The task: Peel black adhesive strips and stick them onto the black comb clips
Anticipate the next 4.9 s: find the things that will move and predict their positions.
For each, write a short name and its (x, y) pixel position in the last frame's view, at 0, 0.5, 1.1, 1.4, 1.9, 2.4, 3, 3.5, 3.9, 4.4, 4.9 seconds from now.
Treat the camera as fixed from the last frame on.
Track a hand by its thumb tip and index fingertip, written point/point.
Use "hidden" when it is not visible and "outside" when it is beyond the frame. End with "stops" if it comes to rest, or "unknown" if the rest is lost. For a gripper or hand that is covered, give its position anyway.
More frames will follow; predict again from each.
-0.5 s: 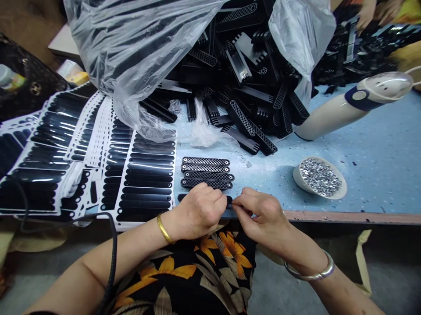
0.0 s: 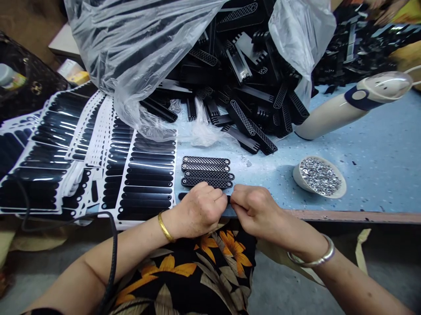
right hand: (238, 201)/(241, 216) (239, 213)/(232, 225) (239, 204)/(234, 212) (240, 203)/(233, 211) (239, 201)/(242, 212) (236, 203)/(241, 213) (239, 204)/(240, 215) (236, 205)/(242, 216) (235, 203)/(233, 214) (240, 205)/(235, 215) (237, 205)/(241, 212)

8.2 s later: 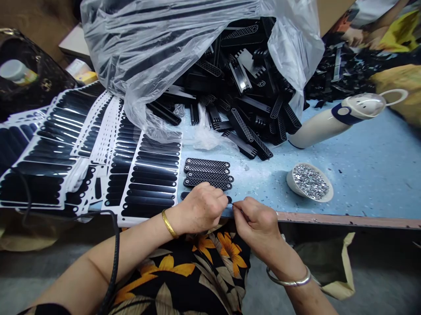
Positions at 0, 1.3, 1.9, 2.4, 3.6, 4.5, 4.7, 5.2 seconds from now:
left hand: (222, 204)/(219, 209) (223, 202)/(219, 209) (220, 203)/(221, 212) (224, 202)/(221, 211) (208, 202)/(211, 204) stops
right hand: (239, 205)/(234, 216) (241, 210)/(233, 220) (256, 195)/(248, 195) (238, 198)/(236, 212) (228, 198)/(232, 208) stops

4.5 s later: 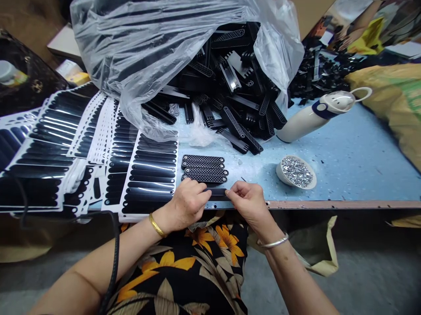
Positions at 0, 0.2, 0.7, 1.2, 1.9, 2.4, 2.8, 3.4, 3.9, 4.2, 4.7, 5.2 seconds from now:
black adhesive strip: (147, 210) (147, 210) (147, 210) (147, 210) (147, 210) (147, 210) (147, 210) (147, 210) (149, 208) (160, 198) (233, 178) (213, 177)
white backing sheet of black strips: (152, 174) (152, 174) (152, 174) (152, 174) (152, 174) (152, 174) (152, 174) (151, 187) (145, 186) (143, 188) (138, 176) (138, 176)
left hand: (205, 195)/(209, 197) (206, 195)/(209, 197) (205, 195)/(210, 196) (206, 195)/(207, 199) (206, 195)/(207, 199) (204, 196)/(207, 198) (98, 199)/(99, 211) (123, 218)/(128, 218) (123, 223)/(127, 227) (115, 208)/(119, 209) (142, 184)/(149, 193) (197, 169)/(188, 173)
right hand: (226, 190)/(231, 199) (226, 190)/(231, 198) (225, 190)/(231, 199) (229, 184)/(230, 194) (227, 188)/(225, 197) (224, 184)/(227, 199) (223, 186)/(225, 190) (165, 231)/(165, 229) (122, 226)/(134, 220) (161, 193)/(165, 205) (251, 189)/(247, 180) (237, 183)/(234, 173)

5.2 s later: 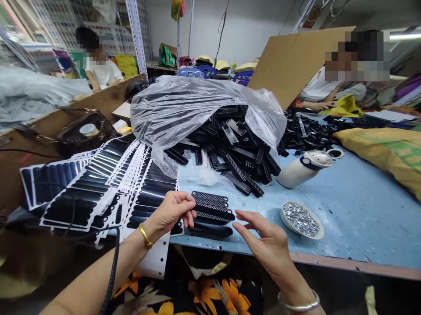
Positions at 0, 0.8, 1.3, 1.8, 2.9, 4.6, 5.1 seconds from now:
black adhesive strip: (214, 214) (216, 221) (216, 214) (228, 204) (224, 206) hidden hidden
left hand: (202, 204)/(194, 207) (209, 209)/(201, 213) (204, 209)/(201, 204) (193, 215)/(194, 197) (189, 212)/(189, 208) unknown
right hand: (235, 221)/(233, 212) (230, 226)/(223, 221) (231, 218)/(229, 221) (234, 215)/(235, 215) (233, 216)/(233, 216) unknown

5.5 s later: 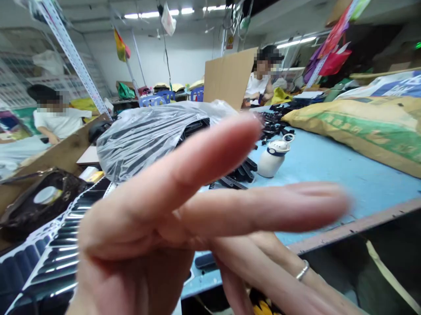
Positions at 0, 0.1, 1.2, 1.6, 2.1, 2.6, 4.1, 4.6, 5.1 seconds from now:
black adhesive strip: hidden (236, 224) (216, 230) (215, 233) (213, 241) stops
left hand: outside/(171, 206) (192, 244)/(201, 199) (194, 239)/(189, 238) (194, 244)/(193, 243) (194, 248)/(196, 241) (195, 247)/(197, 242) (193, 238)/(195, 246) stops

